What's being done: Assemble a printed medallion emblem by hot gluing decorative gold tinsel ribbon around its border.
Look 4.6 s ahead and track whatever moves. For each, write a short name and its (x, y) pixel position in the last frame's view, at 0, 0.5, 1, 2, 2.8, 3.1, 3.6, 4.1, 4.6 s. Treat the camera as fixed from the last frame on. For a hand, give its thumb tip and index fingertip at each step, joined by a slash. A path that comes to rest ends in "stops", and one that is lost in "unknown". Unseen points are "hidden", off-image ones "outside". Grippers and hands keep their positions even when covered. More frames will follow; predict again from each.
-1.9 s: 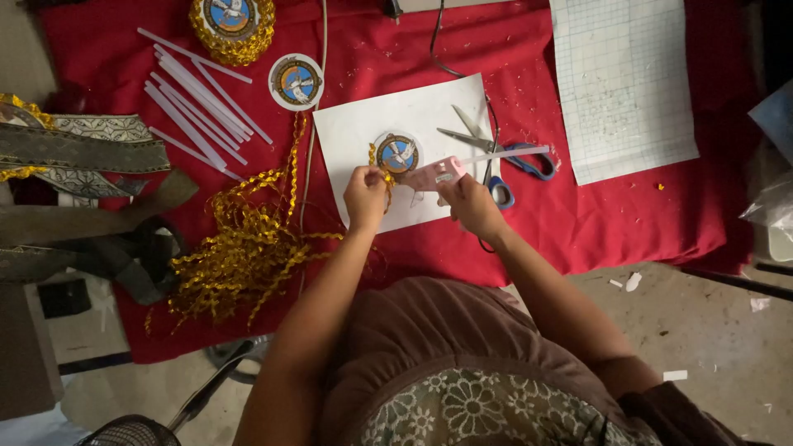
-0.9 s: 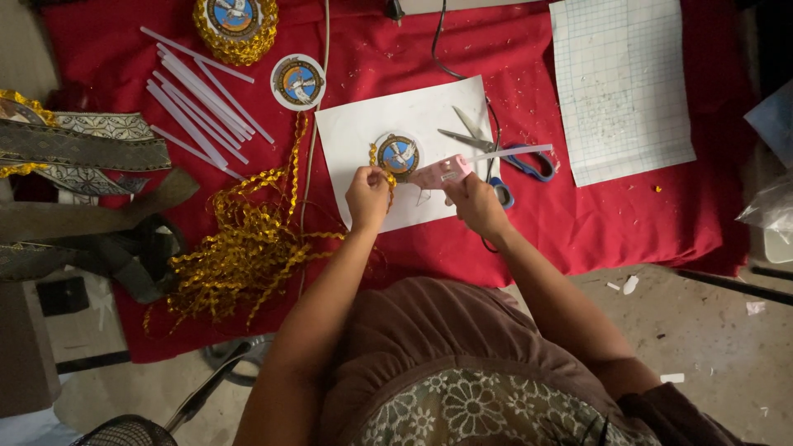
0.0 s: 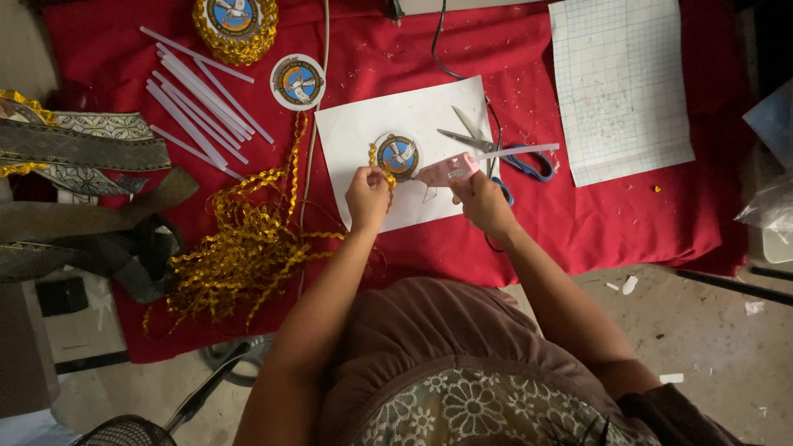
pink hot glue gun: (451, 171) (447, 172) (447, 173) (450, 170) (471, 164) (611, 147) (618, 143) (608, 151) (608, 151)
left hand: (384, 176)/(382, 173) (384, 174)/(380, 172) (384, 175)/(380, 172) (383, 173)/(380, 171) (384, 175)/(381, 172) (381, 179)/(378, 174) (384, 177)/(381, 173) (392, 185)/(389, 177) (389, 193)/(390, 182)
right hand: (455, 179)/(460, 192) (452, 182)/(455, 190) (450, 181)/(458, 197) (454, 179)/(459, 187) (478, 176)/(475, 188) (618, 150)/(596, 157) (606, 160)/(600, 161) (394, 179)/(399, 194) (414, 195)/(417, 194)

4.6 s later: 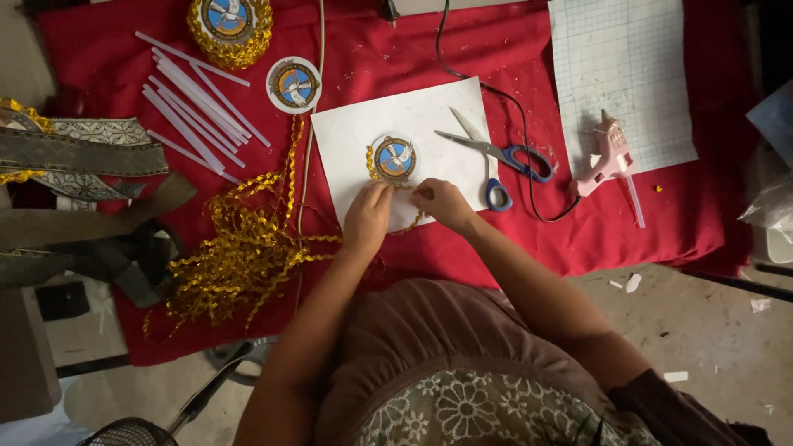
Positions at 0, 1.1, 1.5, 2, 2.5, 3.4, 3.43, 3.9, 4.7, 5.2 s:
right hand: (412, 199)/(416, 198) (413, 180)/(421, 178) (413, 178)/(423, 176) (414, 180)/(425, 173) (414, 177)/(424, 172) (417, 194)/(408, 186) (416, 197)/(409, 191) (417, 196)/(410, 188) (423, 195)/(417, 190) (517, 156)/(522, 149)

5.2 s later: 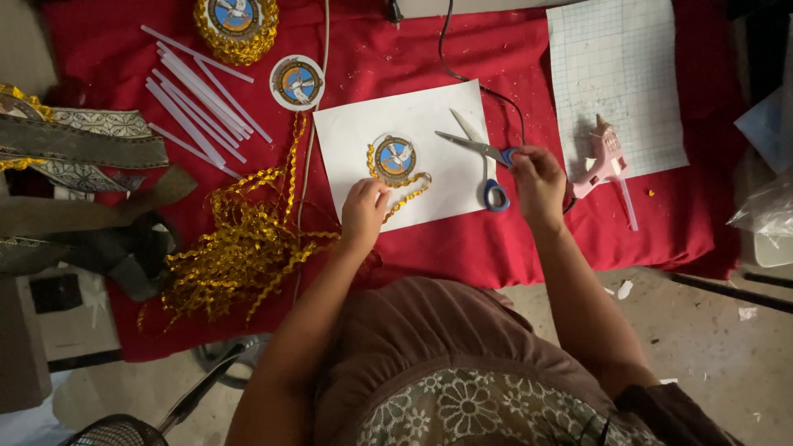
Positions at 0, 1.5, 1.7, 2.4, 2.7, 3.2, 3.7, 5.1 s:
round printed eagle medallion: (395, 157) (395, 157) (395, 157) (408, 157) (402, 154) (413, 143) (431, 149) (456, 147)
gold tinsel ribbon strand: (399, 183) (394, 184) (392, 186) (403, 181) (406, 184) (413, 184) (424, 188) (432, 191)
left hand: (387, 192)/(382, 189) (459, 281)/(466, 278) (435, 247)/(442, 243) (403, 185)/(390, 179) (394, 178)/(392, 185) (398, 178)/(399, 188) (409, 188)/(406, 194) (404, 188)/(406, 180)
right hand: (519, 159)/(523, 153) (424, 199)/(405, 183) (413, 199)/(399, 180) (418, 189)/(413, 183) (427, 189)/(430, 187) (504, 161)/(499, 170) (519, 162)/(512, 189) (482, 176)/(468, 166)

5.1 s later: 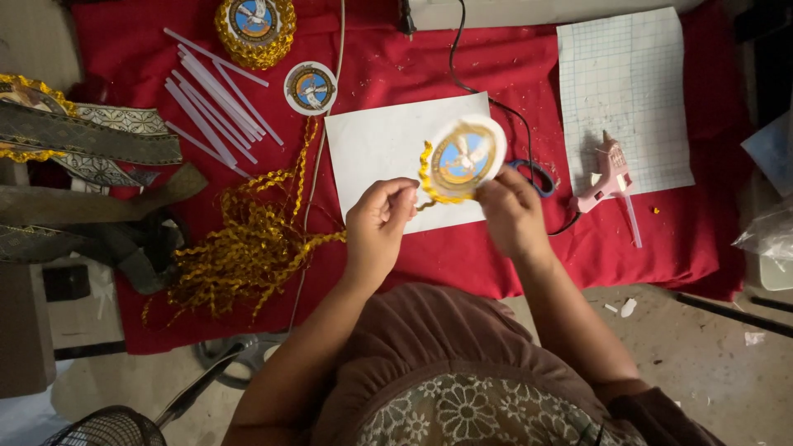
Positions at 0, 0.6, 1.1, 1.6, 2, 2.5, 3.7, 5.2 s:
round printed eagle medallion: (465, 157) (426, 161) (432, 158) (424, 156) (425, 159) (419, 158) (420, 158) (400, 153)
gold tinsel ribbon strand: (440, 198) (432, 200) (435, 200) (431, 201) (433, 198) (430, 198) (428, 197) (409, 197)
left hand: (414, 194)/(415, 186) (422, 192)/(421, 193) (423, 191)/(424, 188) (419, 191)/(422, 185) (420, 193)/(421, 188) (415, 190)/(416, 178) (417, 193)/(414, 182) (395, 186)/(400, 176)
right hand: (489, 186)/(476, 176) (537, 157)/(509, 158) (486, 199)/(478, 192) (471, 210)/(460, 219) (453, 213)/(441, 196) (444, 208)/(440, 194) (463, 206)/(461, 212) (480, 199)/(488, 195)

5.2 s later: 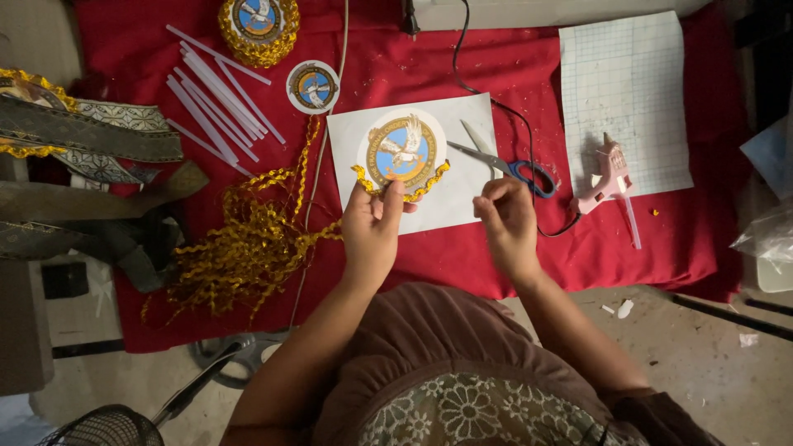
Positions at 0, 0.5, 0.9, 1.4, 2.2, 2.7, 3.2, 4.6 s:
round printed eagle medallion: (403, 152) (420, 161) (434, 168) (450, 162) (366, 126) (427, 146) (438, 158) (403, 178)
gold tinsel ribbon strand: (411, 197) (428, 205) (414, 208) (423, 192) (356, 172) (400, 190) (415, 198) (379, 194)
left hand: (398, 186)/(403, 176) (415, 194)/(418, 188) (432, 205)/(419, 209) (434, 202)/(423, 205) (343, 164)/(339, 158) (391, 175)/(386, 163) (413, 193)/(410, 196) (382, 183)/(374, 185)
right hand: (482, 200)/(490, 196) (462, 202)/(463, 203) (453, 203)/(454, 191) (452, 195)/(456, 192) (722, 155)/(717, 153) (464, 182)/(461, 203) (439, 193)/(429, 187) (413, 217)/(409, 212)

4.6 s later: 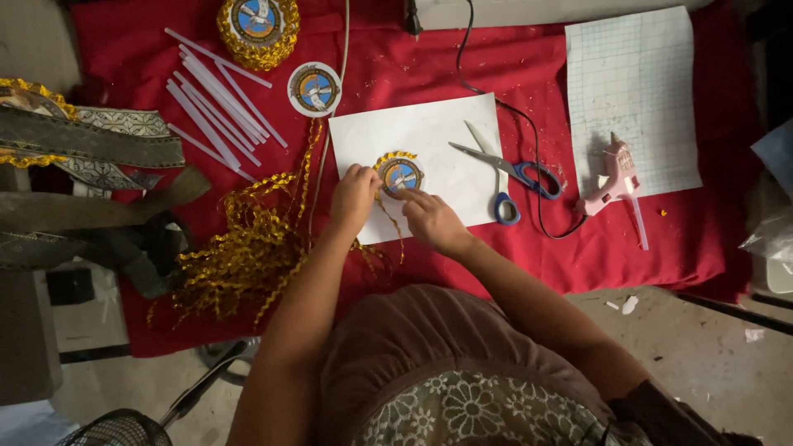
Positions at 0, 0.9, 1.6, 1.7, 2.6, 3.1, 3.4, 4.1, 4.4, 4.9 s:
pink hot glue gun: (618, 175) (618, 175) (618, 175) (618, 175) (633, 168) (638, 142) (651, 147) (450, 189) (462, 166) (455, 154)
gold tinsel ribbon strand: (378, 193) (379, 196) (392, 193) (397, 193) (391, 191) (391, 193) (390, 192) (388, 194) (387, 194) (398, 198)
left hand: (381, 182)/(373, 183) (378, 199)/(377, 197) (384, 196)/(390, 185) (390, 197)/(393, 187) (388, 195)/(390, 185) (385, 197)/(388, 187) (385, 199)/(390, 183) (386, 190)/(385, 179) (385, 191)/(385, 179) (396, 206)/(396, 190)
right hand: (411, 216)/(408, 211) (438, 197)/(437, 194) (479, 191)/(477, 192) (480, 192)/(475, 185) (605, 181)/(612, 194) (618, 169)/(642, 161) (620, 165)/(639, 157) (452, 203)/(445, 210) (457, 183)/(446, 188) (450, 168)/(437, 162)

